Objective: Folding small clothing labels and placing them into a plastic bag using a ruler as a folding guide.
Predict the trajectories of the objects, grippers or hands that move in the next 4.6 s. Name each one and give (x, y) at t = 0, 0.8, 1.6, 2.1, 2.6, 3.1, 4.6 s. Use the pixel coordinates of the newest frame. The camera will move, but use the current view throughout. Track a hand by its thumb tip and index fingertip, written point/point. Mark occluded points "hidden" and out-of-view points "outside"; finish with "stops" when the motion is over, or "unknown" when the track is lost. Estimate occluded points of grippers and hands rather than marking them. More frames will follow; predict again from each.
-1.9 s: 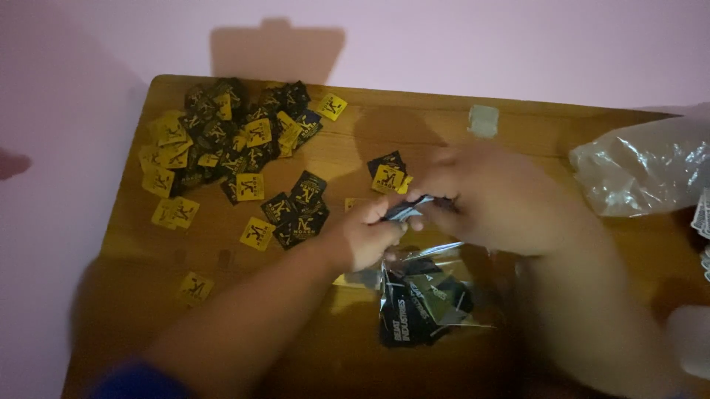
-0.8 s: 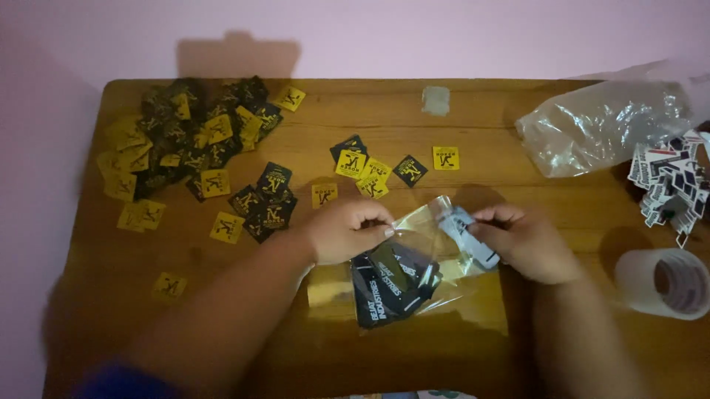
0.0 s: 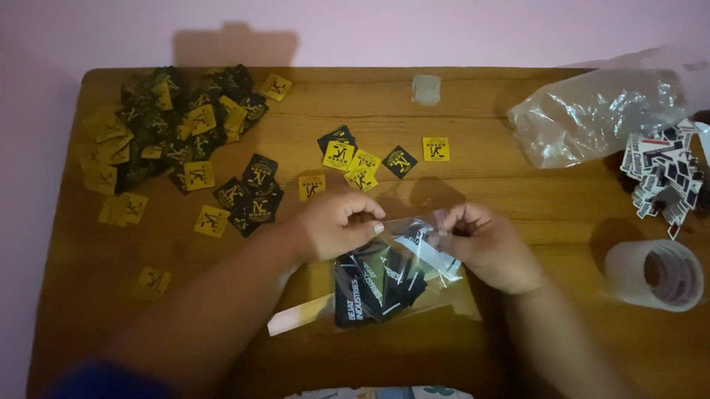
small clear plastic bag of labels: (397, 273) (395, 268) (402, 278) (405, 286) (418, 268) (411, 263) (428, 205)
stack of white-backed clothing labels: (428, 250) (423, 257) (417, 264) (420, 280) (429, 257) (427, 255) (428, 216)
left hand: (375, 227)/(380, 220) (376, 227)/(378, 231) (381, 248)/(387, 231) (377, 297)/(392, 258) (382, 280)/(394, 230) (376, 257)/(381, 224) (374, 245)/(375, 184)
right hand: (432, 242)/(439, 228) (430, 247)/(432, 243) (433, 249)/(434, 252) (425, 271)/(427, 267) (431, 255)/(436, 249) (433, 254)/(446, 251) (488, 228)/(483, 234)

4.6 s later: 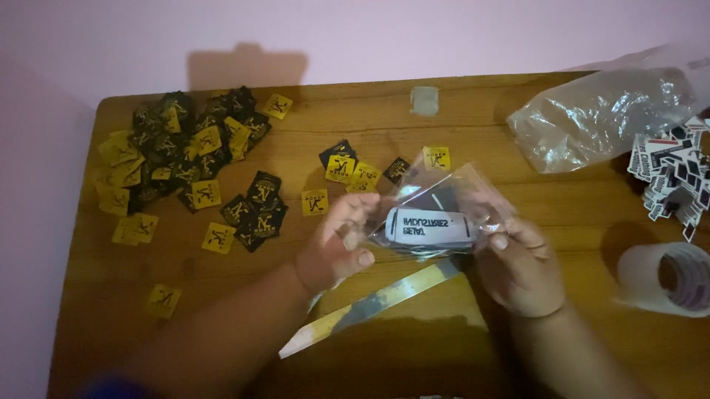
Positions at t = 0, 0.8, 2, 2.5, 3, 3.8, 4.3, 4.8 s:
small clear plastic bag of labels: (430, 216) (412, 292) (414, 306) (411, 286) (397, 287) (410, 242) (409, 233) (412, 225)
stack of white-backed clothing labels: (430, 227) (405, 303) (412, 319) (409, 289) (393, 288) (397, 250) (397, 233) (396, 221)
left hand: (377, 258)/(378, 196) (395, 291)/(404, 267) (403, 295)/(412, 285) (376, 274)/(381, 274) (373, 275)/(382, 257) (372, 233)/(397, 218) (380, 274)/(388, 223) (382, 257)/(381, 220)
right hand: (492, 238)/(486, 244) (441, 318)/(447, 312) (437, 347)/(438, 324) (454, 307)/(470, 297) (442, 317)/(444, 308) (450, 238)/(431, 231) (428, 248)/(423, 220) (409, 263)/(405, 226)

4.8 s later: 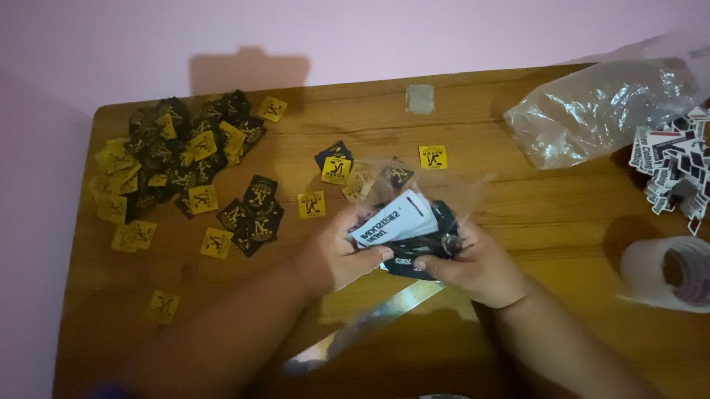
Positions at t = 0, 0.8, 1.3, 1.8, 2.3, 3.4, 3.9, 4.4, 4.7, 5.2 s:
small clear plastic bag of labels: (410, 224) (386, 213) (377, 215) (382, 214) (380, 227) (378, 219) stops
stack of white-backed clothing labels: (395, 221) (383, 199) (373, 206) (376, 208) (372, 219) (369, 210) stops
left hand: (382, 257)/(380, 220) (385, 261)/(378, 254) (396, 262)/(376, 269) (404, 280)/(397, 269) (338, 248)/(340, 222) (394, 295)/(393, 290) (394, 295)/(399, 288) (395, 298)/(404, 283) (396, 284)/(399, 275) (402, 284)/(396, 280)
right hand: (409, 262)/(404, 225) (445, 227)/(458, 185) (400, 289)/(389, 278) (408, 275)/(406, 278) (406, 302)/(395, 291) (423, 304)/(424, 302) (421, 303)/(421, 298) (419, 290)/(426, 294) (408, 291)/(421, 292) (407, 293)/(414, 290)

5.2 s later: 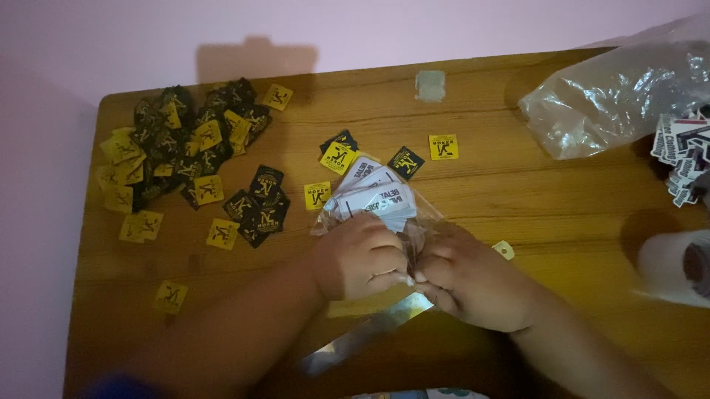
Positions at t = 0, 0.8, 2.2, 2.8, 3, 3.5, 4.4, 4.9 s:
left hand: (408, 276)/(403, 271) (402, 263)/(402, 256) (411, 273)/(407, 267) (415, 273)/(410, 260) (416, 273)/(408, 255) (416, 278)/(405, 266) (416, 286)/(414, 255) (419, 281)/(406, 255)
right hand: (413, 284)/(421, 282) (437, 263)/(430, 262) (423, 270)/(428, 271) (419, 271)/(417, 266) (421, 269)/(420, 271) (424, 269)/(426, 268) (427, 265)/(417, 259) (419, 272)/(416, 270)

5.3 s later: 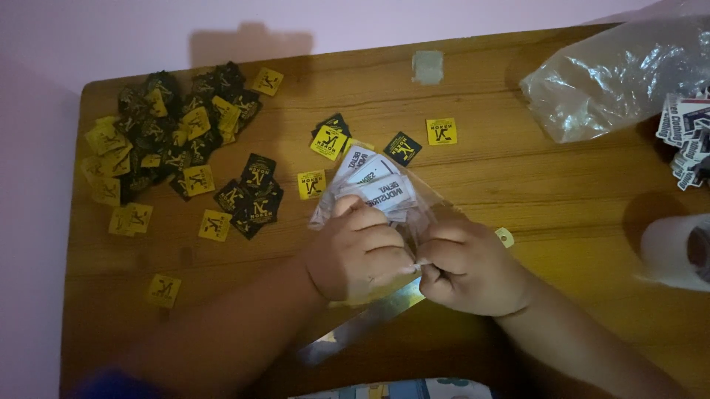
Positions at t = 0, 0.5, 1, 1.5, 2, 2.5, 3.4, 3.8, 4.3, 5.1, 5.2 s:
small clear plastic bag of labels: (377, 194) (383, 198) (399, 205) (398, 203) (407, 219) (405, 216) (423, 212) (425, 209) (418, 207) stops
stack of white-backed clothing labels: (374, 184) (379, 188) (393, 199) (387, 199) (402, 209) (403, 208) (423, 197) (425, 200) (417, 200) stops
thin adhesive backing strip: hidden hidden (520, 180) (527, 174) (538, 165) stops
left hand: (419, 271)/(405, 248) (418, 272)/(397, 261) (367, 246)/(366, 242) (343, 250)/(356, 254) (348, 253)/(349, 250) (332, 228)/(338, 228) (392, 239)/(402, 211) (382, 221)/(376, 245) (376, 208)/(345, 236) (375, 216)/(357, 234) (377, 218)/(353, 237)
right hand: (426, 258)/(422, 264) (437, 263)/(434, 268) (581, 159)/(587, 173) (484, 203)/(490, 152) (456, 220)/(449, 215) (458, 228)/(463, 222) (480, 199)/(473, 203) (488, 177)/(485, 183) (465, 183)/(461, 189) (462, 193)/(461, 198) (454, 193)/(459, 194)

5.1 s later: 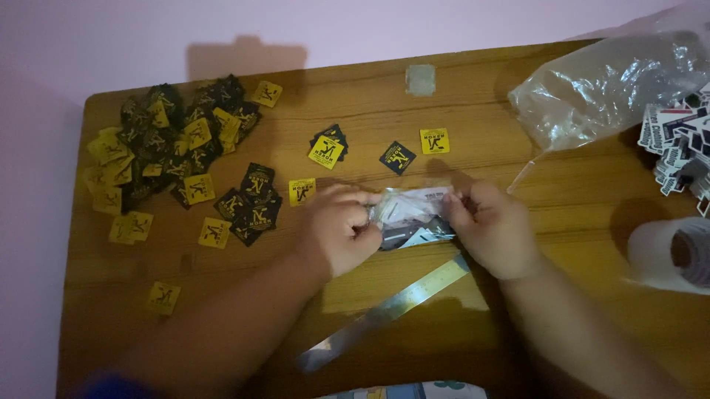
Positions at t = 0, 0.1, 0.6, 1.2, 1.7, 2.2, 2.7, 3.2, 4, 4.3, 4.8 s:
small clear plastic bag of labels: (414, 217) (414, 218) (411, 221) (415, 223) (414, 228) (419, 221) (574, 116) (560, 102) stops
stack of white-backed clothing labels: (413, 207) (413, 208) (411, 211) (413, 212) (415, 214) (418, 216) (496, 170) (597, 110) (597, 110) (597, 110) hidden
metal ruler: (402, 301) (402, 301) (402, 301) (402, 301) (402, 301) (402, 301) (402, 301) (385, 307) (401, 318) stops
yellow square label: hidden hidden hidden hidden hidden hidden (461, 289) (461, 289) (450, 202) (348, 193) hidden
yellow square label: hidden hidden hidden hidden hidden hidden (414, 248) (394, 203) (367, 196) (367, 196) hidden
small bunch of yellow and black labels: (327, 147) (327, 147) (327, 147) (327, 147) (327, 147) (327, 147) (327, 147) (327, 147) (279, 169) (243, 204) (243, 204)
left hand: (374, 223)/(356, 241) (376, 225)/(352, 244) (366, 211)/(353, 233) (376, 234)/(359, 219) (398, 291)/(413, 222) (383, 245)/(400, 215) (406, 275)/(402, 206) (408, 251)/(386, 200) (327, 226)/(308, 179) (188, 304)/(108, 247) (163, 262)/(104, 211)
right hand: (457, 201)/(456, 205) (450, 201)/(455, 202) (449, 207)/(455, 211) (449, 207)/(462, 193) (412, 276)/(406, 210) (433, 244)/(421, 213) (622, 151)/(621, 125) (459, 294)/(445, 242) (450, 205)/(453, 184) (339, 206)/(356, 149) (176, 181)/(201, 135)

